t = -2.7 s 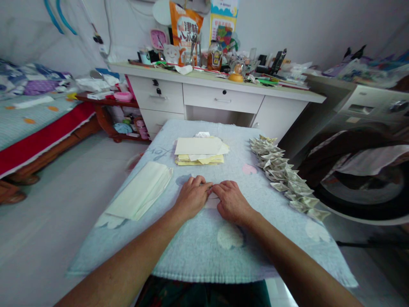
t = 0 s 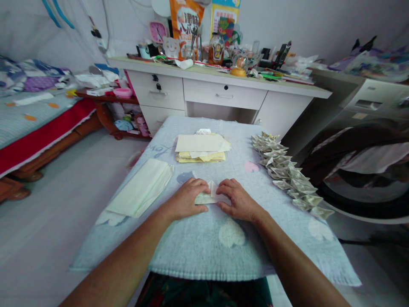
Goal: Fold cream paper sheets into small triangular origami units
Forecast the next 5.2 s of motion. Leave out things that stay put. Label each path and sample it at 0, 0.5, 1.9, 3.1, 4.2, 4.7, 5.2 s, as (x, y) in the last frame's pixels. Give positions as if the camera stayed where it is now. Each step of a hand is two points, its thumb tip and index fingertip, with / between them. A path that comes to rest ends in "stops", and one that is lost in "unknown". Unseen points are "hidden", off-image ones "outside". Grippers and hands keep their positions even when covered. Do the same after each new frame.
left hand: (206, 209)/(211, 195) (206, 206)/(211, 197) (204, 208)/(211, 196) (204, 204)/(209, 198) (206, 201)/(211, 200) (206, 198)/(205, 200) (203, 199)/(201, 200)

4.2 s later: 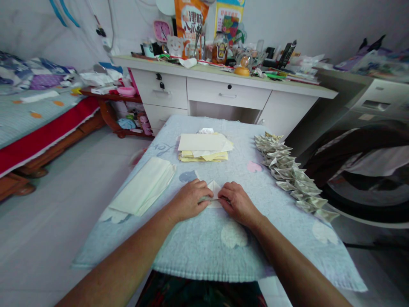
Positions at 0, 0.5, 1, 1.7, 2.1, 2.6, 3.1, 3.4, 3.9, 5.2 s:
left hand: (209, 201)/(213, 199) (208, 197)/(207, 200) (206, 198)/(204, 200) (210, 197)/(211, 198) (207, 193)/(205, 197) (204, 193)/(203, 192) (204, 196)/(216, 199) (204, 196)/(216, 199) (196, 193)/(204, 181) (199, 192)/(212, 196)
right hand: (220, 199)/(218, 200) (222, 199)/(222, 199) (225, 198)/(222, 198) (218, 197)/(219, 199) (222, 195)/(225, 198) (222, 194)/(228, 197) (230, 193)/(233, 195) (231, 191)/(225, 190) (214, 209)/(207, 201) (236, 216)/(229, 202)

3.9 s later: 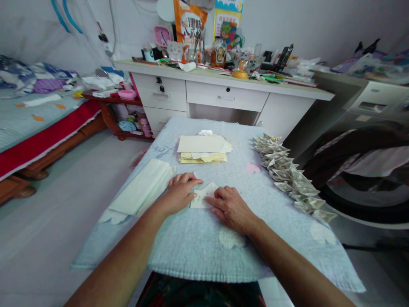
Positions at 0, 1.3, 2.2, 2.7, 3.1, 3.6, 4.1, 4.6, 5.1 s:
folded cream paper sheet: (207, 196) (213, 197) (212, 196) (211, 183) (221, 185) (234, 175) (209, 194) (213, 194) (215, 194)
left hand: (194, 194)/(203, 183) (198, 194)/(210, 197) (206, 197)/(210, 173) (210, 185)/(206, 173) (218, 194)/(217, 184) (215, 196)/(213, 178) (209, 191)/(207, 171) (205, 194)/(215, 179) (215, 209)/(214, 199)
right hand: (212, 210)/(206, 202) (234, 217)/(227, 204) (224, 196)/(225, 194) (220, 190)/(218, 175) (222, 186)/(218, 178) (233, 179)/(232, 177) (220, 198)/(213, 191) (230, 201)/(221, 195) (229, 200)/(221, 197)

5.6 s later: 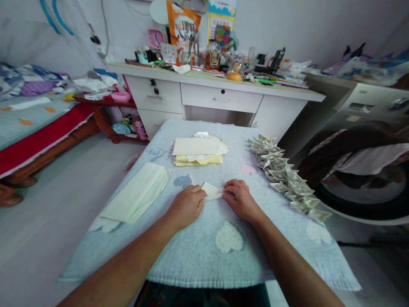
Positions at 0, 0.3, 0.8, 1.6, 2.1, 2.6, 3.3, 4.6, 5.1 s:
left hand: (205, 200)/(206, 203) (206, 198)/(204, 202) (202, 196)/(200, 198) (199, 201)/(216, 199) (201, 202)/(217, 198) (201, 202)/(217, 198) (194, 200)/(207, 192) (193, 202)/(207, 198) (194, 202)/(205, 197)
right hand: (224, 195)/(222, 196) (222, 191)/(224, 194) (222, 190)/(225, 193) (222, 188)/(226, 192) (224, 187)/(227, 192) (232, 190)/(224, 188) (207, 221)/(204, 201) (219, 225)/(213, 198) (237, 201)/(236, 193)

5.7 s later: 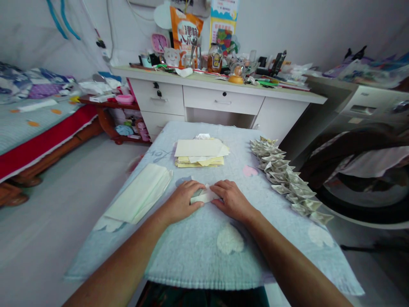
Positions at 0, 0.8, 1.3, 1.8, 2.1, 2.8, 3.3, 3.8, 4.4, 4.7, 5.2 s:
folded cream paper sheet: (206, 195) (213, 188) (210, 194) (209, 194) (212, 194) (215, 194) (221, 191) (214, 201) (214, 203) (215, 203) (212, 201)
left hand: (202, 203)/(207, 191) (210, 199)/(210, 189) (214, 204)/(209, 193) (212, 205)/(208, 193) (210, 206)/(207, 192) (210, 208)/(211, 181) (211, 200)/(211, 182) (209, 187)/(212, 193) (211, 189)/(211, 197) (210, 189)/(211, 197) (207, 186)/(206, 192)
right hand: (213, 201)/(209, 190) (218, 190)/(218, 193) (211, 195)/(218, 192) (213, 198)/(218, 194) (211, 197)/(213, 188) (211, 196)/(209, 191) (217, 190)/(214, 186) (211, 197)/(207, 192) (209, 200)/(207, 195) (213, 197)/(213, 195) (219, 191)/(212, 196)

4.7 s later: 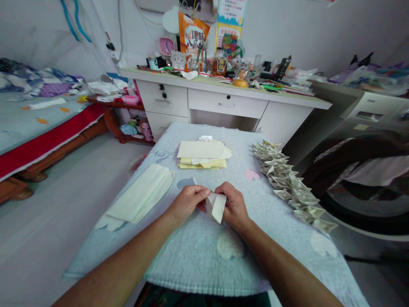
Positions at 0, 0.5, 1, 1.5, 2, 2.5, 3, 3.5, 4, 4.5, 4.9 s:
folded cream paper sheet: (216, 206) (213, 203) (214, 204) (210, 208) (217, 193) (216, 197) (216, 195) (213, 199) (211, 201) stops
left hand: (212, 191)/(212, 199) (209, 189)/(208, 194) (211, 192)/(208, 195) (209, 191)/(206, 199) (212, 198)/(216, 183) (212, 200)/(217, 190) (208, 194)/(213, 192) (210, 196)/(210, 185) (212, 193)/(209, 197) (209, 189)/(206, 189) (209, 191)/(207, 188)
right hand: (215, 200)/(214, 198) (221, 194)/(214, 199) (216, 194)/(217, 201) (213, 198)/(215, 205) (220, 185)/(222, 190) (221, 186)/(220, 183) (223, 184)/(215, 191) (218, 193)/(217, 189) (216, 195)/(219, 193) (219, 195)/(219, 188) (218, 195)/(219, 192)

